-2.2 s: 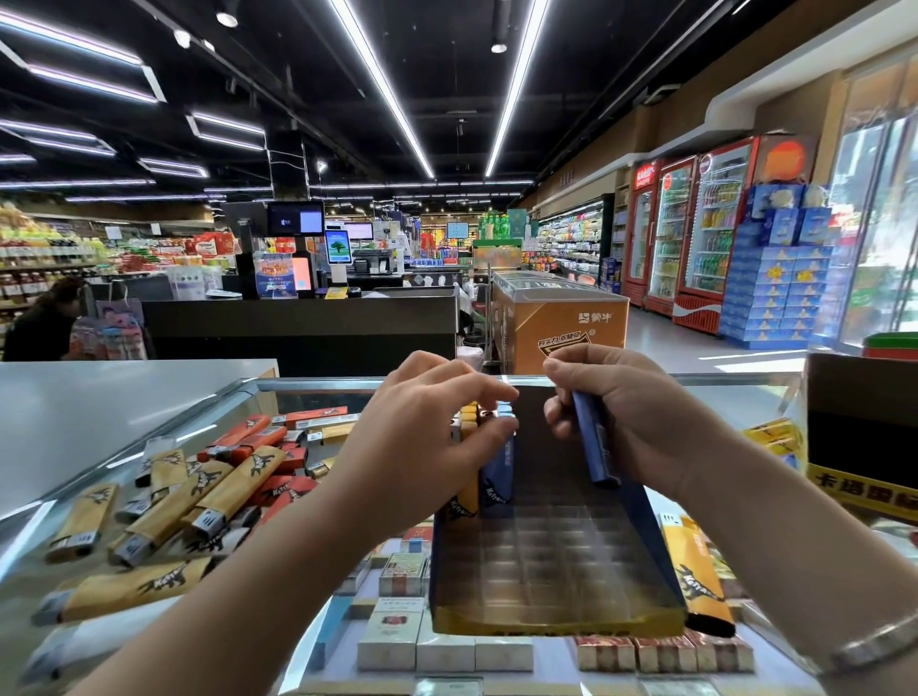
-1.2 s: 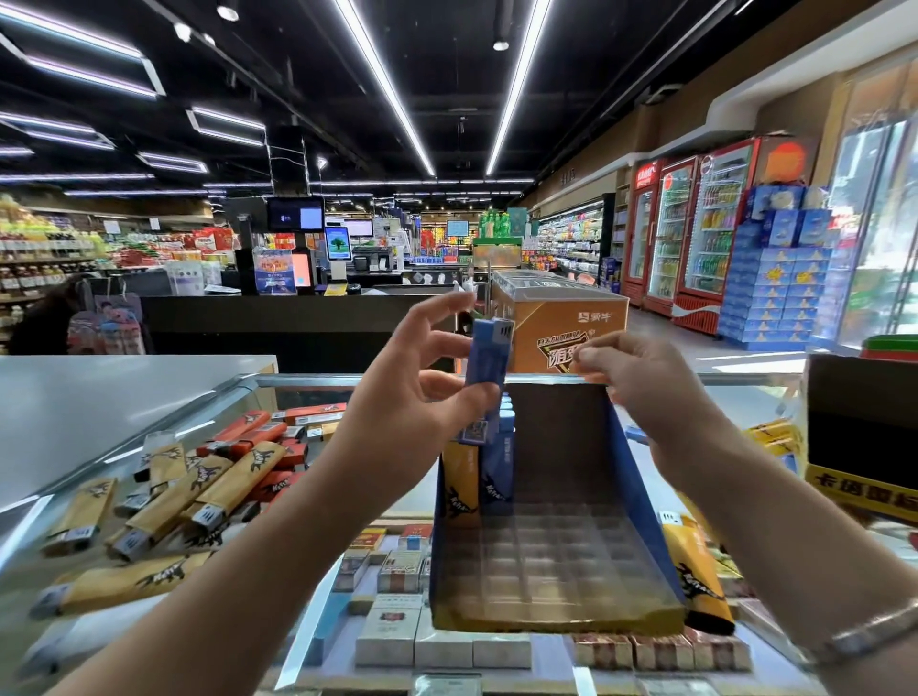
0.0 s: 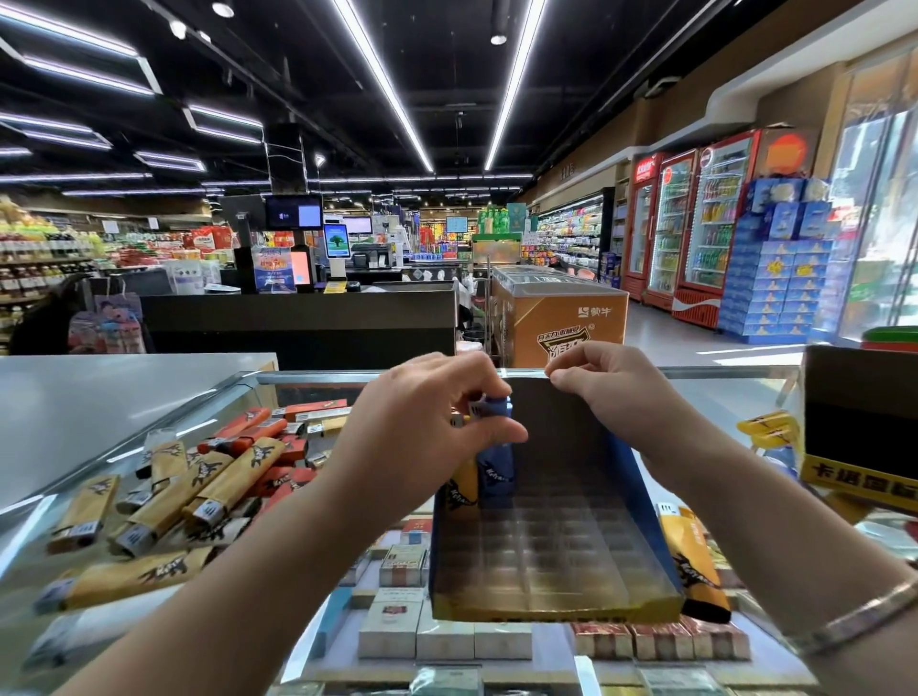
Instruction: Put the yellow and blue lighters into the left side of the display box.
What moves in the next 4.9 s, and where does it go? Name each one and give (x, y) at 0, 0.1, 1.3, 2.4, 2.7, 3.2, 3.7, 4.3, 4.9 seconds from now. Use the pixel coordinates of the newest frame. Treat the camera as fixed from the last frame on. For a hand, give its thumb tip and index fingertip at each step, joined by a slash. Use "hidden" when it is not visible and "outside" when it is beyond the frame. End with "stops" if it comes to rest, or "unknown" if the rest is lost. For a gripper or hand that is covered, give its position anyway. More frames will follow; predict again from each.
yellow lighter: hidden hidden (709, 502) (692, 475) (688, 460) (557, 422) (496, 433) (469, 444) (467, 463)
yellow lighter: hidden hidden (742, 496) hidden hidden (589, 394) (565, 400) (585, 389) (588, 388)
yellow lighter: hidden hidden (773, 493) hidden hidden (620, 422) (597, 442) (615, 431) (619, 430)
left hand: (545, 430)/(511, 402) (533, 443)/(507, 409) (501, 467)/(487, 350) (501, 465)/(501, 374) (504, 466)/(502, 373) (527, 421)/(514, 352) (521, 412)/(499, 413) (476, 424)/(494, 407) (496, 443)/(471, 425)
right hand: (548, 369)/(540, 380) (547, 371)/(541, 379) (665, 468)/(700, 437) (639, 478)/(635, 439) (642, 459)/(637, 425) (535, 378)/(534, 335) (504, 385)/(520, 359) (531, 368)/(543, 353) (533, 364)/(545, 351)

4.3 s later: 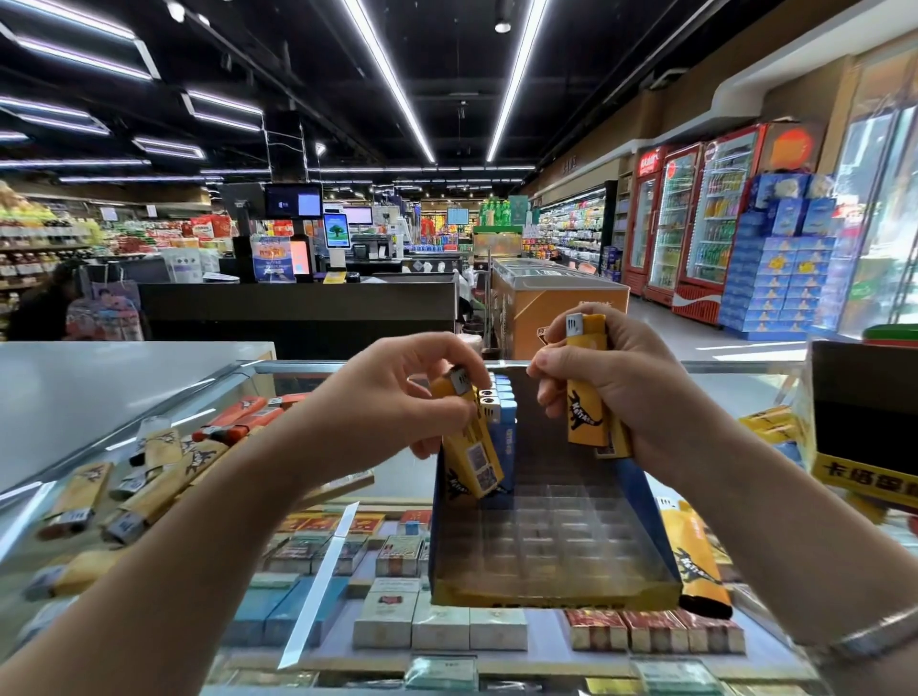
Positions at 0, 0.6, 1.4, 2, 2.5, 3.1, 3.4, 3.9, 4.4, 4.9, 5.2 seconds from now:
yellow lighter: (468, 435) (466, 454) (462, 457) (460, 461) (460, 464) (460, 464) (460, 464) hidden hidden hidden hidden
yellow lighter: (587, 380) (590, 379) (589, 380) (589, 380) (578, 422) (564, 423) (504, 413) (468, 460) (462, 475) (458, 478) (458, 481)
yellow lighter: (617, 423) (621, 422) (621, 424) (623, 424) (620, 447) (616, 479) (604, 421) (603, 420) (600, 421) (599, 411) (589, 429)
left hand: (474, 415)/(494, 398) (495, 434)/(470, 416) (504, 422)/(496, 404) (487, 431)/(487, 415) (499, 378)/(516, 325) (515, 394)/(525, 387) (480, 368)/(486, 357) (487, 435)/(486, 418) (493, 446)/(487, 434) (500, 401)/(481, 417) (530, 406)/(544, 360)
right hand: (532, 359)/(545, 343) (534, 355)/(547, 341) (533, 358)/(546, 344) (531, 357)/(543, 345) (504, 437)/(495, 376) (523, 350)/(513, 382) (543, 320)/(544, 362) (545, 314)/(539, 362) (537, 319)/(534, 369) (561, 301)/(534, 363) (577, 286)/(500, 374)

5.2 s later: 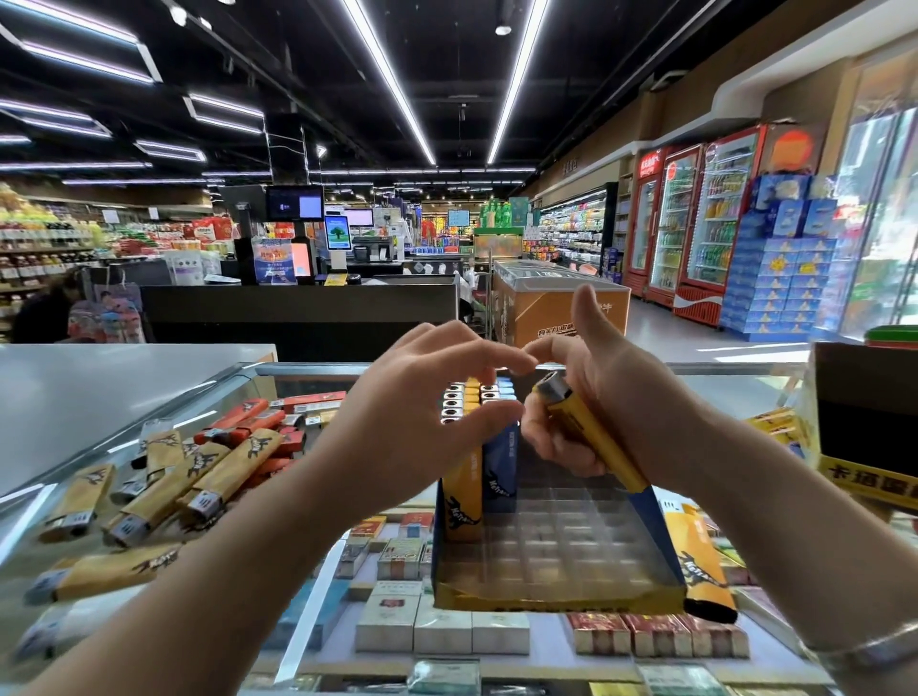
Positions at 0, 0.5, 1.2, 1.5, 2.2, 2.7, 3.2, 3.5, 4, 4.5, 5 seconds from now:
cardboard lighter display box: (554, 499) (554, 499) (554, 499) (554, 499) (550, 496) (539, 494) (541, 495) (539, 493) (577, 515) (585, 522) (570, 508)
yellow lighter: (591, 432) (563, 425) (499, 440) (495, 440) (460, 484) (444, 491) (482, 464) stops
blue lighter: hidden hidden hidden hidden hidden (840, 520) (840, 520) (840, 520) (840, 520) (812, 449) (738, 498)
left hand: (532, 409)/(547, 363) (546, 407)/(539, 390) (493, 418)/(506, 392) (487, 412)/(499, 379) (505, 460)/(506, 440) (497, 465)/(512, 458) (508, 465)/(514, 348) (518, 461)/(486, 360) (515, 455)/(497, 381) (520, 452)/(499, 390) (501, 443)/(480, 381)
right hand: (579, 288)/(502, 376) (529, 330)/(511, 381) (553, 378)/(546, 385) (549, 377)/(543, 384) (545, 381)/(546, 388) (544, 379)/(541, 387) (542, 388)/(540, 392) (565, 365)/(553, 365) (863, 577)/(862, 552) (810, 473)/(809, 466) (747, 518)/(743, 503)

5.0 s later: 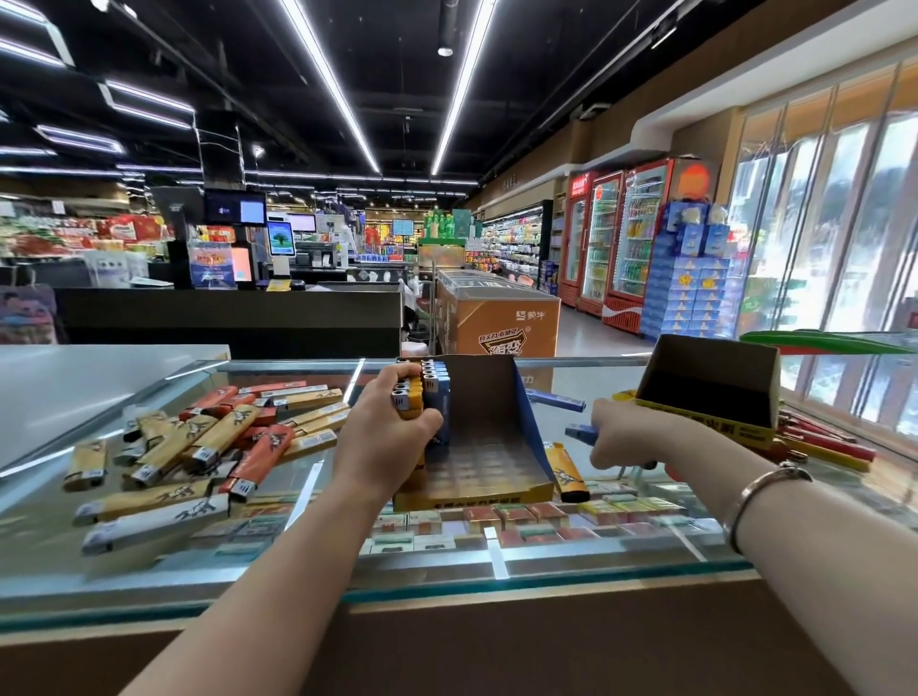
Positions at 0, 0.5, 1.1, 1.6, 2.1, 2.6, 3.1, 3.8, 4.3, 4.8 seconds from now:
cardboard lighter display box: (475, 436) (467, 433) (480, 412) (470, 406) stops
yellow lighter: (565, 472) (570, 477) (496, 337) (466, 382) (439, 376) (424, 401) (424, 408) (423, 415) stops
blue lighter: (591, 436) (595, 459) (515, 341) (481, 368) (498, 369) (497, 377) (493, 382) (481, 388) (481, 385) (449, 352)
blue lighter: hidden hidden (536, 323) (493, 351) (516, 355) (514, 361) (507, 362) (471, 352) (485, 342) (549, 325)
left hand: (433, 404)/(418, 361) (428, 401)/(411, 358) (468, 387)/(438, 356) (457, 354)/(459, 344) (443, 356)/(453, 336) (437, 390)/(451, 375) (442, 395)/(453, 389) (461, 360)/(462, 356) (453, 359)/(460, 354) (430, 338)/(447, 315)
right hand: (600, 452)/(598, 443) (536, 468)/(554, 453) (482, 321)/(494, 315) (449, 383)/(448, 367) (464, 340)/(472, 355) (464, 348)/(473, 364) (457, 355)/(464, 366) (449, 382)/(448, 381) (448, 354)/(462, 368) (519, 318)/(512, 331)

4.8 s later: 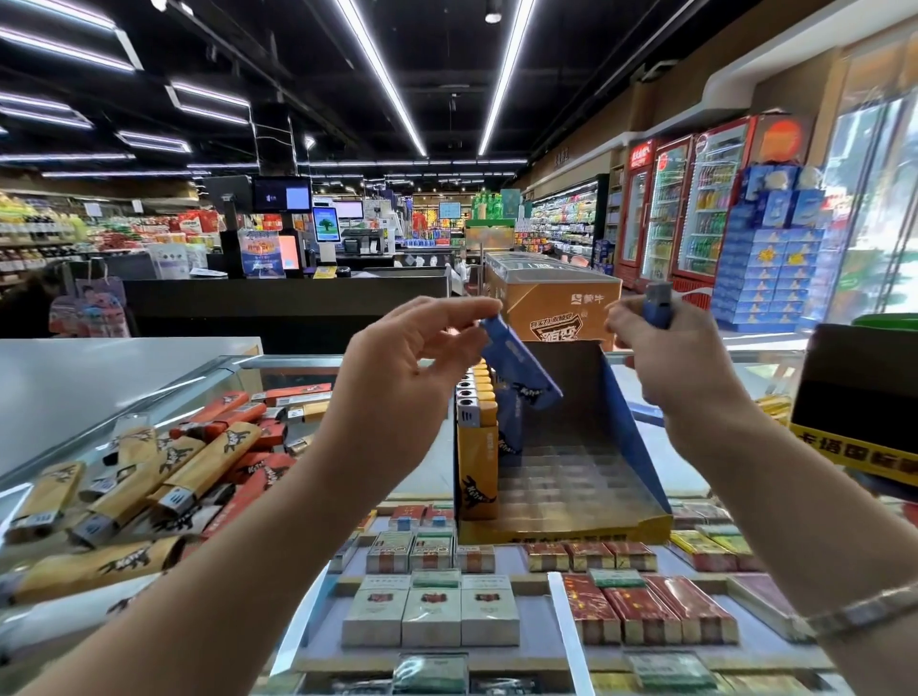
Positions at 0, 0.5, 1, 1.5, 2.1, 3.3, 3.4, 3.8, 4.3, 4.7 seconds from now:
cardboard lighter display box: (556, 451) (558, 450) (554, 450) (551, 454) (551, 454) (551, 450) (551, 450) (552, 450) (525, 454) (486, 456)
blue lighter: (516, 362) (515, 412) (509, 432) (506, 436) (506, 436) hidden hidden hidden hidden hidden
blue lighter: (658, 313) (618, 355) (618, 353) (611, 317) (516, 368) (511, 420) (513, 422) (513, 438) (407, 447) (407, 447)
blue lighter: hidden hidden hidden hidden (680, 418) hidden hidden hidden hidden (629, 409)
left hand: (484, 337)/(511, 301) (513, 373)/(547, 353) (515, 390)/(529, 368) (525, 377)/(528, 322) (510, 350)/(516, 337) (510, 383)/(535, 360) (518, 387)/(538, 367) (517, 392)/(530, 379) (507, 406)/(517, 388) (463, 386)/(463, 387)
right hand: (610, 303)/(599, 323) (603, 381)/(575, 357) (602, 381)/(579, 361) (564, 314)/(573, 329) (517, 407)/(485, 378) (573, 387)/(574, 337) (572, 386)/(574, 337) (571, 386)/(575, 337) (563, 394)/(544, 339) (648, 408)/(630, 400)

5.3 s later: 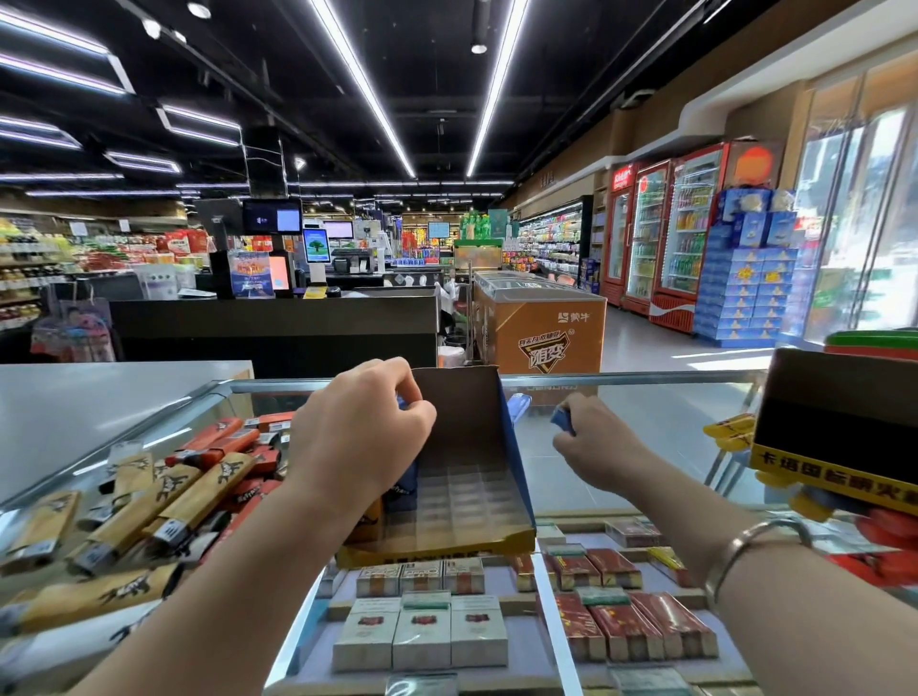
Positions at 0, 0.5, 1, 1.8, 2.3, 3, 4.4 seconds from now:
cardboard lighter display box: (445, 469) (430, 460) (430, 459) (529, 478) (529, 478) (529, 478) (537, 473)
blue lighter: (565, 420) (516, 413) (527, 410) (567, 389) (576, 401) (587, 407) (503, 435)
blue lighter: (518, 406) (517, 411) (517, 416) (511, 356) (495, 405) (492, 471) (488, 485)
left hand: (418, 395)/(417, 408) (410, 390)/(410, 399) (412, 394)/(408, 403) (475, 373)/(503, 370) (475, 373)/(487, 347) (501, 432)/(518, 415) (501, 389)/(511, 379)
right hand: (553, 428)/(556, 422) (511, 420)/(495, 411) (538, 419)/(524, 404) (493, 374)/(492, 378) (508, 347)/(511, 386) (528, 324)/(534, 375) (546, 362)/(538, 356)

